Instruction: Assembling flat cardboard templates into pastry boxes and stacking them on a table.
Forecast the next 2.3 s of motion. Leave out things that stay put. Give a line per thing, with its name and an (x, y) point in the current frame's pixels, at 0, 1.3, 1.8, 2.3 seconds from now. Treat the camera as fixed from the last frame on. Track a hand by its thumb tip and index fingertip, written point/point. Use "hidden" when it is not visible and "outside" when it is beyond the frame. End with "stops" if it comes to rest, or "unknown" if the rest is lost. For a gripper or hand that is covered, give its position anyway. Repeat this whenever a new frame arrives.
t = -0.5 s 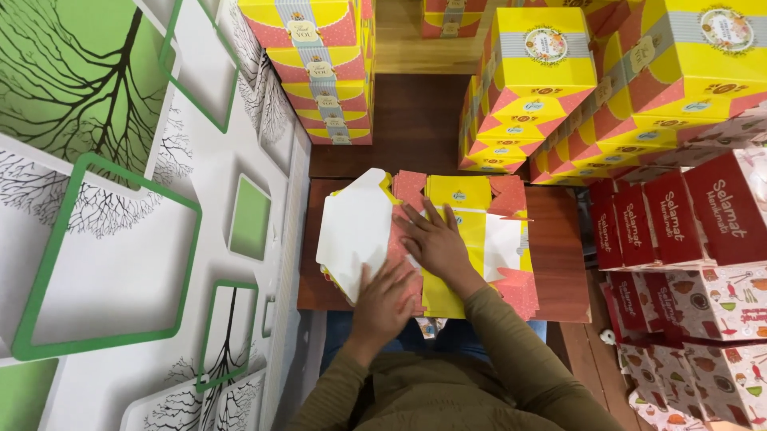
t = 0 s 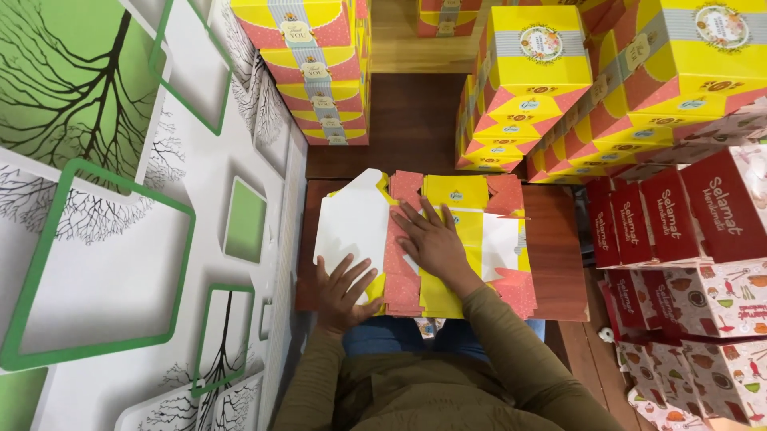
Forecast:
left hand: (388, 298)/(377, 270) (355, 205)/(354, 213) (364, 206)/(344, 190) (352, 209)/(347, 195)
right hand: (396, 239)/(391, 215) (377, 243)/(377, 207) (381, 251)/(376, 219) (422, 279)/(420, 241)

